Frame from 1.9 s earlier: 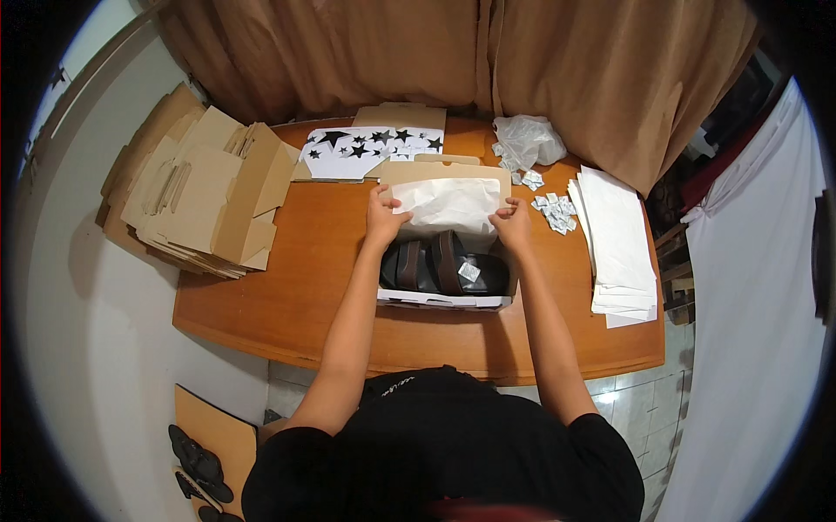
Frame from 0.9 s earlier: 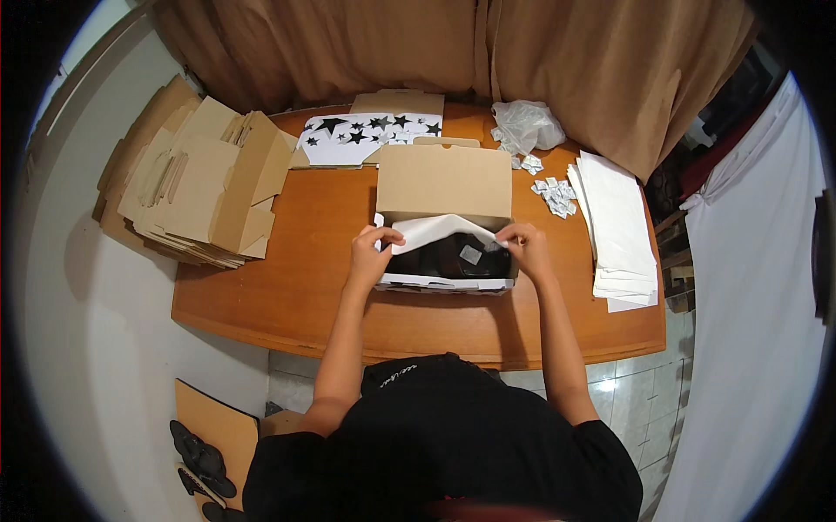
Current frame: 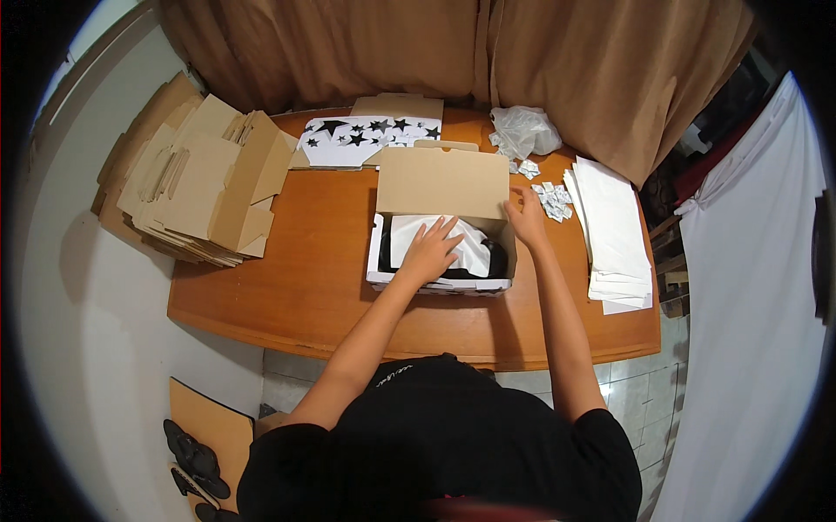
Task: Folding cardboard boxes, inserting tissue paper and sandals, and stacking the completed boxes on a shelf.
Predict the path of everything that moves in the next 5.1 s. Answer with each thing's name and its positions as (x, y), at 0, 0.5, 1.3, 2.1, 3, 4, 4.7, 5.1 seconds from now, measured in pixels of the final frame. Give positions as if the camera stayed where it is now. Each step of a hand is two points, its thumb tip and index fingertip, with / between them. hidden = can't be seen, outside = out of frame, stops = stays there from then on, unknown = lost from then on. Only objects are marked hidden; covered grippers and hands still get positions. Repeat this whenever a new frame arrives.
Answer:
star-patterned shoebox: (441, 235) (442, 232) (439, 252) stops
left hand: (455, 256)/(462, 235) (456, 266)/(463, 243) (405, 287)/(388, 272) (390, 254)/(374, 247) (410, 279)/(370, 256) (425, 301)/(424, 301) (427, 300)/(425, 297) (427, 298)/(428, 293)
right hand: (503, 204)/(507, 192) (521, 200)/(514, 194) (531, 247)/(503, 233) (522, 258)/(514, 230) (475, 286)/(494, 258) (477, 287)/(486, 266) (443, 298)/(440, 279) (443, 294)/(443, 288)

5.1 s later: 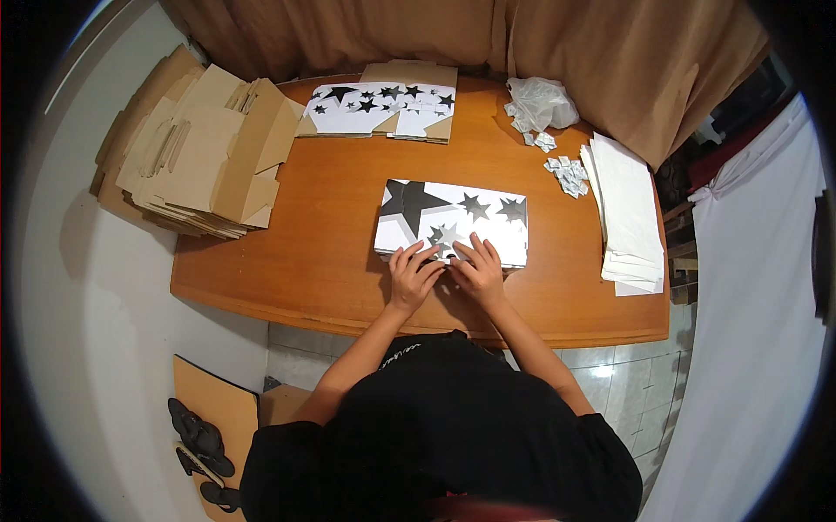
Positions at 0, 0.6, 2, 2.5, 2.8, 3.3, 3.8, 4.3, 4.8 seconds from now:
star-patterned shoebox: (452, 223) (453, 224) (358, 286) (266, 453) outside outside outside hidden hidden
left hand: (439, 271)/(441, 265) (446, 265)/(444, 250) (361, 338)/(348, 318) (316, 508)/(277, 479) outside outside outside unknown
right hand: (455, 267)/(456, 261) (456, 259)/(467, 242) (412, 329)/(403, 289) (355, 478)/(300, 431) (308, 519)/(251, 507) (278, 513)/(233, 515) outside unknown

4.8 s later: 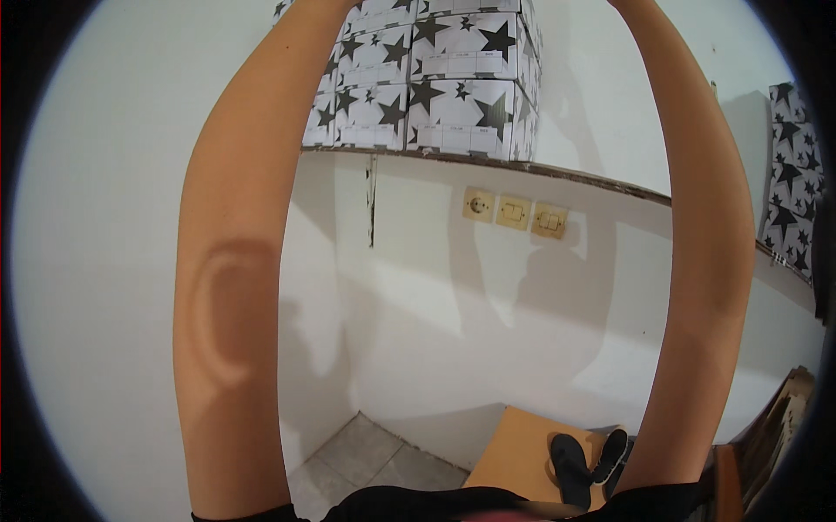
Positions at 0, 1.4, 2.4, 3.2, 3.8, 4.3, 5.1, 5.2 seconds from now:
left hand: outside outside outside (472, 27)/outside (651, 164)/(607, 109) unknown
right hand: outside outside outside (532, 26)/outside (704, 268)/(719, 206) unknown

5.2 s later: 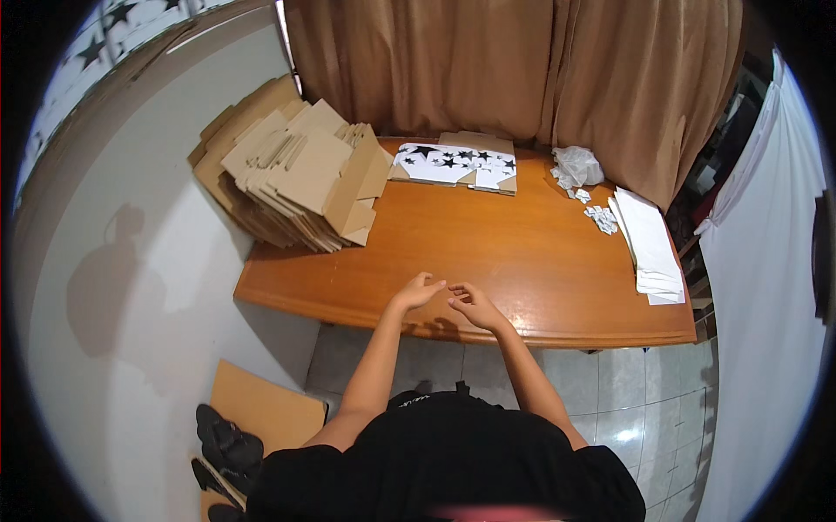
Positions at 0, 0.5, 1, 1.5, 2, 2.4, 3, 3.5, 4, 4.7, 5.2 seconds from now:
star-patterned shoebox: (456, 162) (456, 162) (456, 162) (456, 167) (464, 194) (467, 219) (483, 224) (475, 199) (455, 252) (465, 258) (474, 265)
left hand: (447, 282)/(430, 275) (456, 275)/(450, 257) (449, 210)/(445, 190) (447, 205)/(448, 191) (458, 241)/(453, 226) (464, 273)/(457, 256) (472, 225)/(466, 235) (402, 218)/(407, 216) (388, 251)/(374, 248) (386, 254)/(370, 242) (422, 270)/(403, 257)
right hand: (451, 299)/(453, 286) (465, 272)/(474, 258) (477, 232)/(490, 212) (487, 224)/(500, 207) (497, 249)/(508, 238) (499, 275)/(510, 263) (498, 276)/(513, 278) (548, 225)/(550, 212) (519, 226)/(512, 214) (517, 272)/(530, 259) (530, 284)/(544, 267)

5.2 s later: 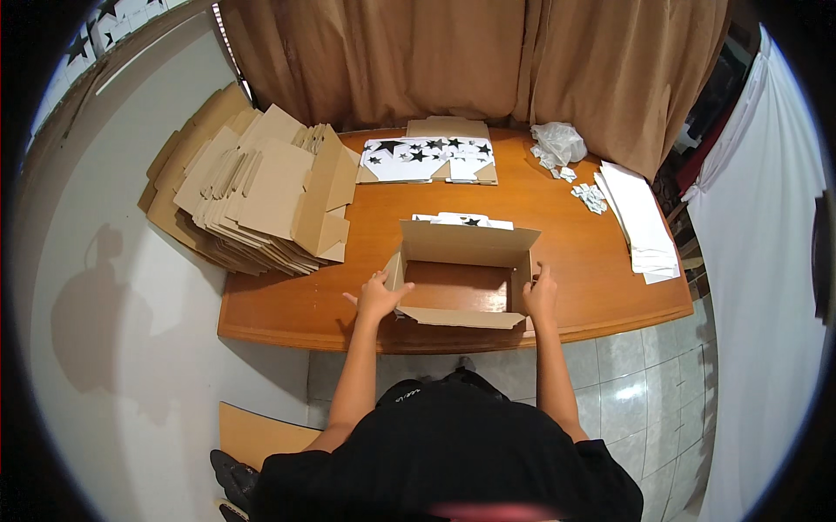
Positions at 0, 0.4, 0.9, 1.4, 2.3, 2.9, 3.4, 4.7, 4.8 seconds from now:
left hand: (407, 286)/(384, 272) (425, 312)/(381, 272) (424, 309)/(402, 269) (429, 316)/(411, 278) (436, 316)/(412, 273) (425, 297)/(416, 272) (444, 330)/(431, 298) unknown
right hand: (525, 283)/(538, 262) (523, 284)/(537, 246) (515, 298)/(519, 271) (561, 299)/(555, 298) (495, 290)/(524, 258) (484, 281)/(507, 246) (485, 279)/(509, 246) (491, 284)/(507, 251) (491, 285)/(507, 251)

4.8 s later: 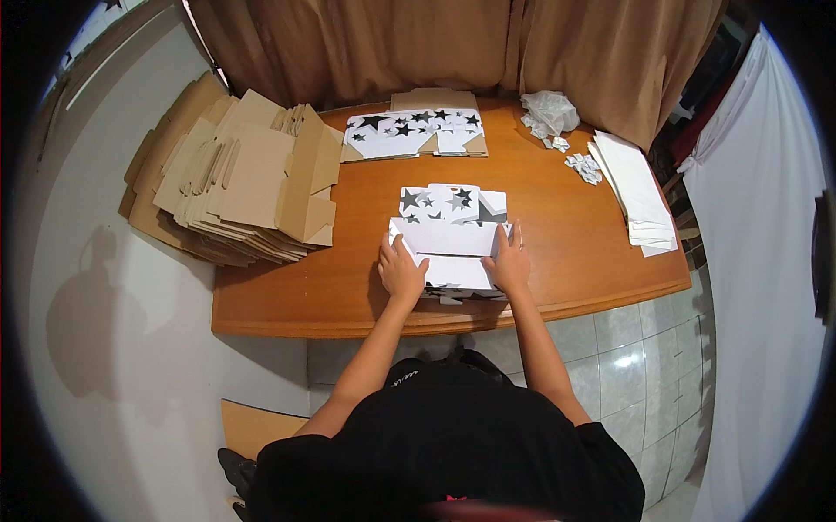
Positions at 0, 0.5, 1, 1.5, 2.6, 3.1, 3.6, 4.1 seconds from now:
star-patterned shoebox: (451, 252) (451, 252) (435, 201) (475, 205) (475, 202) (490, 193) (514, 188) (539, 187)
left hand: (425, 261)/(397, 236) (395, 274)/(391, 272) (440, 245)/(398, 213) (517, 277)/(526, 256) (533, 244)/(533, 243) (521, 234)/(522, 226) (493, 231)/(484, 217) (517, 213)/(513, 206)
right hand: (487, 261)/(502, 226) (493, 250)/(516, 231) (505, 243)/(512, 234) (525, 231)/(525, 232) (529, 223)/(526, 225) (543, 211)/(545, 198) (565, 211)/(567, 200) (603, 218)/(603, 214)

